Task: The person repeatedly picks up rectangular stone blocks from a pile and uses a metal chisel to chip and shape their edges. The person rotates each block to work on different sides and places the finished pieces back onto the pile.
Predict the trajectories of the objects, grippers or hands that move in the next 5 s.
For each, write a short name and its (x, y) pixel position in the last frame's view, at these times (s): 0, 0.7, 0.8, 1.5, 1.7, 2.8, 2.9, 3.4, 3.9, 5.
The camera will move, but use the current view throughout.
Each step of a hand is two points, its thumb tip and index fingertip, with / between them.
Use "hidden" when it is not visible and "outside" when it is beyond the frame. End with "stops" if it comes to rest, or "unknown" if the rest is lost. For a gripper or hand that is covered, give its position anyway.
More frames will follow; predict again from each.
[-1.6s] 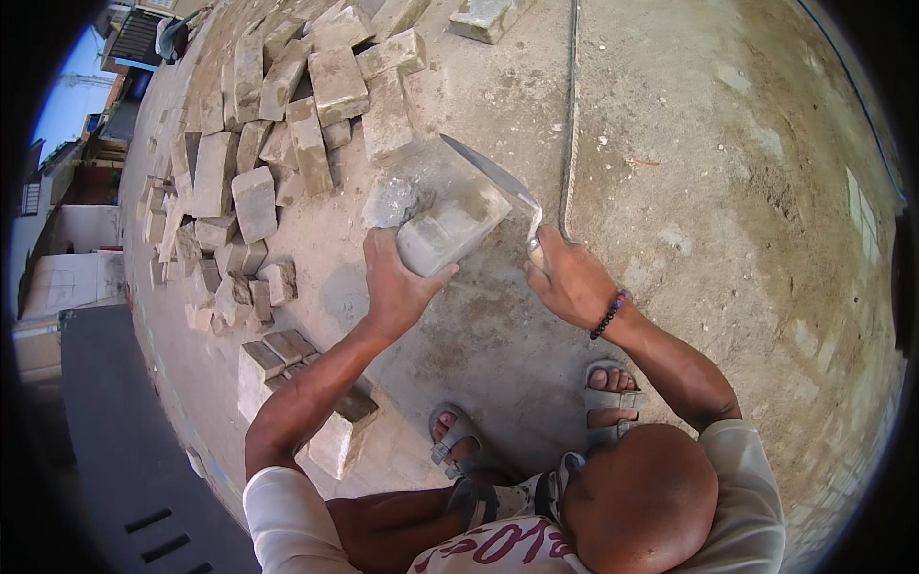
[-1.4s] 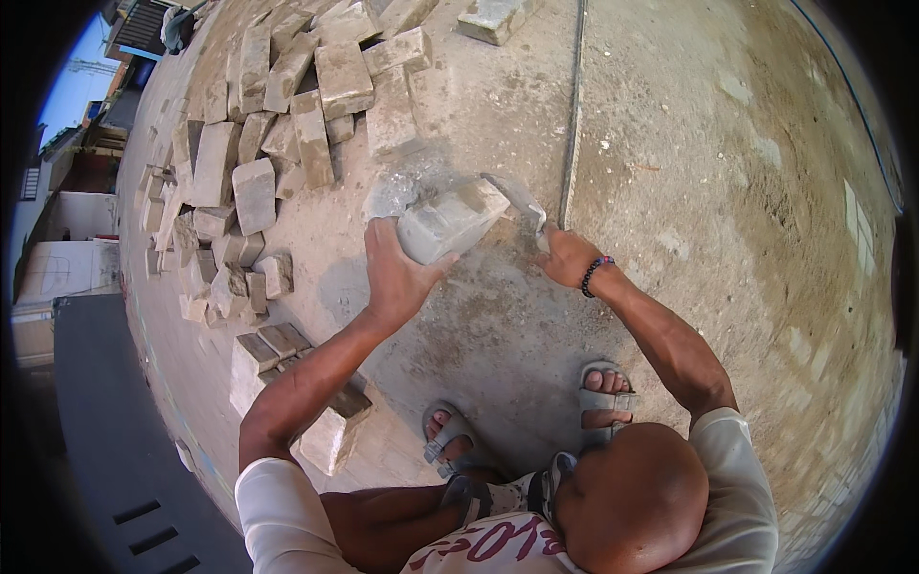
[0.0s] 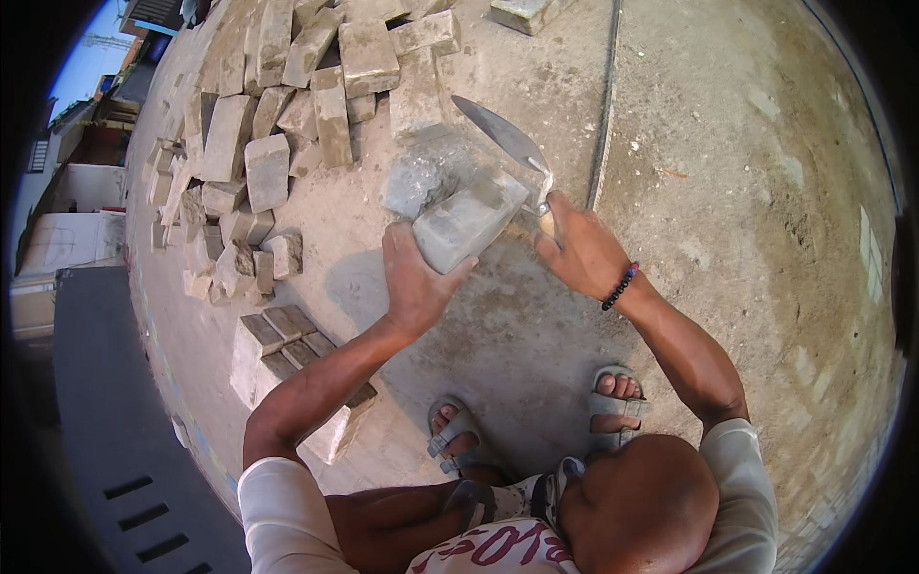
metal trowel with wooden handle: (514, 143) (519, 171) (526, 143) (524, 184) (538, 165) (575, 187) (564, 173) (511, 220) (493, 218) (483, 264)
light grey rectangular stone block: (468, 220) (474, 225) (478, 228) (477, 237) (484, 234) (459, 250) (454, 249) (458, 245) (458, 245) (433, 295)
left hand: (467, 261)/(422, 228) (476, 271)/(430, 227) (475, 272)/(429, 229) (475, 281)/(431, 233) (480, 279)/(436, 231) (443, 307)/(420, 253) (451, 293)/(417, 237) (457, 282)/(421, 229) (460, 277)/(424, 228) (427, 332)/(387, 288)
right hand: (542, 238)/(550, 205) (528, 244)/(533, 226) (535, 236)/(541, 224) (536, 255)/(541, 243) (541, 254)/(545, 236) (580, 277)/(584, 257) (571, 264)/(579, 247) (537, 275)/(543, 264) (527, 280)/(530, 262) (511, 332)/(517, 309)

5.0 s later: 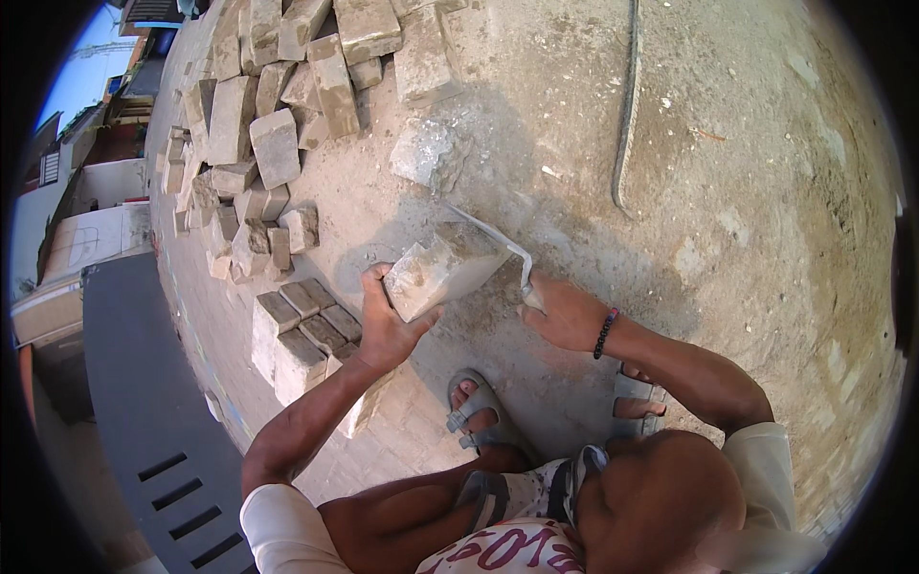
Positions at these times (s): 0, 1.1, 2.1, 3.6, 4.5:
metal trowel with wooden handle: (495, 235) (491, 264) (524, 248) (506, 284) (522, 238)
light grey rectangular stone block: (442, 271) (451, 273) (475, 266) (461, 268) (465, 265)
left hand: (437, 310)/(392, 267) (451, 307)/(416, 252) (470, 299)/(474, 258) (452, 308)/(418, 252) (453, 298)/(430, 236)
right hand: (526, 309)/(533, 283) (525, 357)/(524, 330) (548, 314)/(552, 293) (533, 360)/(538, 332) (541, 295)/(551, 285)

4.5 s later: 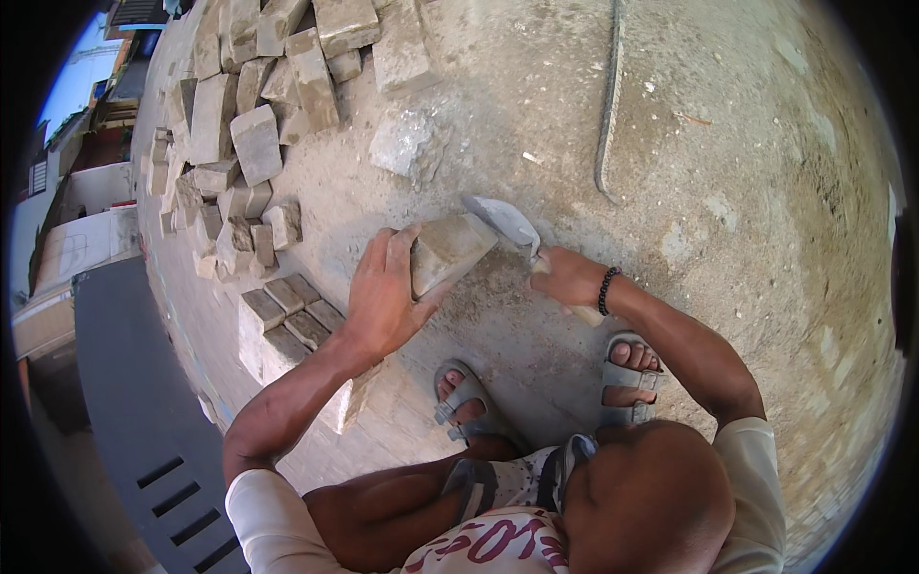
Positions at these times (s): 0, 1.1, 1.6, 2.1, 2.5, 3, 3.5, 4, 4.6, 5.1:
metal trowel with wooden handle: (508, 224) (482, 247) (492, 369) (556, 163) (528, 213) (531, 219) (534, 242) (678, 240) (692, 284) (599, 216)
light grey rectangular stone block: (449, 251) (422, 291) (365, 311) (363, 387) (340, 456) (317, 402) stops
brown-stained rectangular stone block: (312, 80) (312, 80) (312, 80) (312, 80) (312, 80) (312, 80) (312, 80) (312, 80) (299, 98) (409, 255)
left hand: (437, 286)/(412, 223) (419, 333)/(386, 288) (331, 299)/(377, 284) (389, 400)/(359, 349) (334, 468)/(337, 447) (330, 427)/(348, 416) (367, 412)/(377, 398) (362, 138)/(304, 132) (301, 120)/(270, 115) (399, 282)/(377, 229)
right hand: (528, 281)/(538, 272) (504, 310)/(516, 307) (500, 374)/(498, 348) (567, 255)/(569, 245) (556, 292)/(557, 281) (558, 296)/(561, 286) (566, 316)/(572, 301) (659, 324)/(668, 311) (664, 363)/(679, 352) (603, 312)/(610, 274)

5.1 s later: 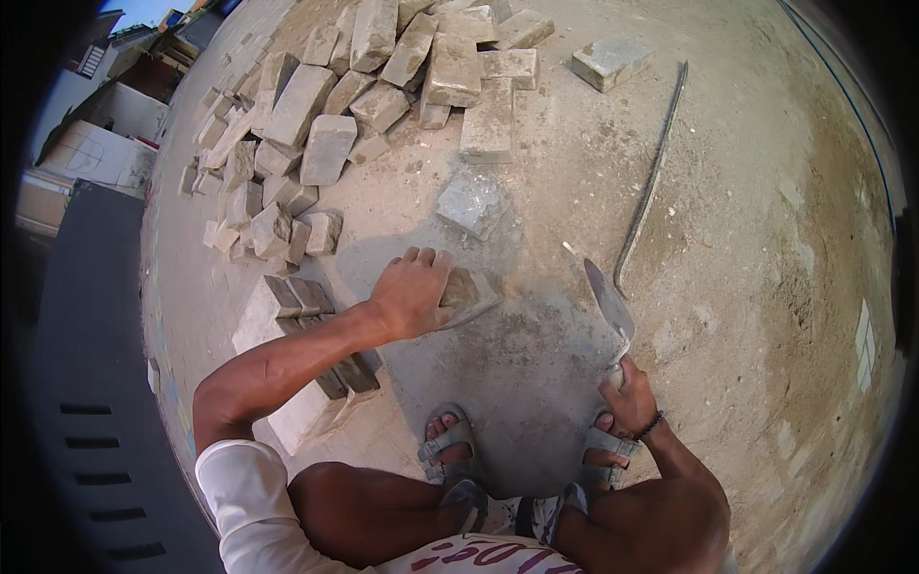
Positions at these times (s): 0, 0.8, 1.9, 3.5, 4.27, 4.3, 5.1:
metal trowel with wooden handle: (612, 306) (488, 286) (498, 291) (559, 220) (628, 221) (628, 220) (575, 229)
brown-stained rectangular stone block: (459, 296) (464, 292) (447, 297) (491, 258) (507, 255) (514, 252) (502, 257)
left hand: (440, 317)/(435, 266) (443, 330)/(425, 263) (444, 335)/(413, 285) (544, 293)/(507, 246) (556, 282)/(526, 236) (562, 280)/(534, 233) (529, 308)/(498, 275)
right hand: (600, 383)/(610, 355) (501, 368)/(507, 347) (506, 372)/(511, 348) (561, 335)/(581, 310) (628, 309)/(647, 293) (629, 309)/(648, 293) (592, 302)/(602, 287)

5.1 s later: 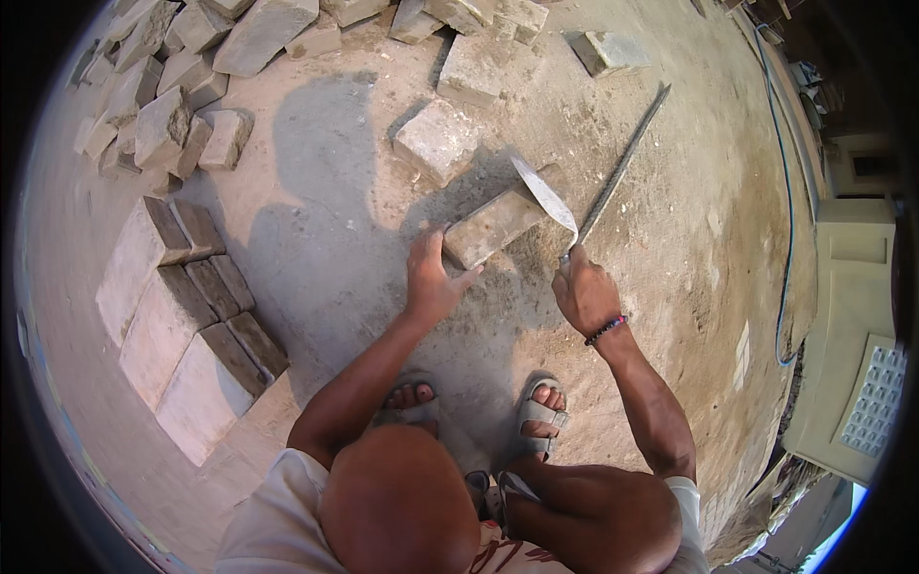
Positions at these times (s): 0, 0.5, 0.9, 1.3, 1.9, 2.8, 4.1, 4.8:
metal trowel with wooden handle: (550, 201) (484, 239) (506, 228) (599, 186) (517, 267) (621, 198) (523, 263) (512, 286)
brown-stained rectangular stone block: (501, 220) (501, 215) (498, 216) (497, 218) (497, 218) (516, 214) (512, 235) (538, 234)
left hand: (477, 271)/(447, 228) (475, 271)/(447, 228) (470, 272)/(442, 226) (453, 281)/(428, 247) (438, 305)/(451, 292) (445, 229)/(476, 242) (466, 260)/(448, 247) (480, 267)/(461, 244)
right hand: (553, 279)/(566, 266) (530, 303)/(540, 281) (545, 296)/(556, 279) (589, 276)/(602, 261) (544, 318)/(556, 301) (616, 253)/(628, 246) (539, 324)/(551, 300) (547, 340)/(561, 322)

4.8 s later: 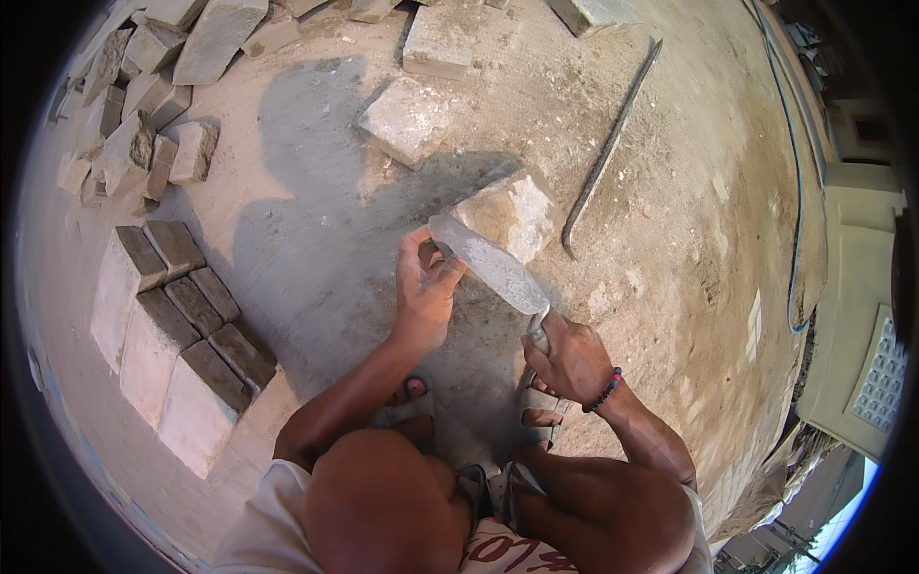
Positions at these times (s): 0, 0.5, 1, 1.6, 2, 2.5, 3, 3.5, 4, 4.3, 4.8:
metal trowel with wooden handle: (495, 271) (572, 177) (555, 209) (639, 232) (559, 249) (626, 215) (559, 177) (537, 191) (495, 209) (534, 217) (541, 217)
brown-stained rectangular stone block: (497, 225) (473, 233) (489, 234) (459, 230) (472, 229) (458, 230) (459, 232) (473, 232) (471, 222) (475, 210) (490, 199)
left hand: (457, 254)/(437, 230) (454, 245)/(430, 226) (466, 242)/(445, 221) (451, 243)/(432, 222) (468, 237)/(445, 215) (458, 236)/(434, 217) (458, 242)/(433, 221) (468, 238)/(439, 218) stops
right hand: (537, 328)/(552, 308) (555, 286)/(570, 269) (563, 291)/(576, 280) (562, 329)/(582, 310) (541, 318)/(553, 301) (542, 310)/(558, 301) (550, 271)/(567, 272) (555, 266)/(569, 245) (557, 272)/(570, 251) (594, 275)/(602, 260) (600, 267)/(610, 256)

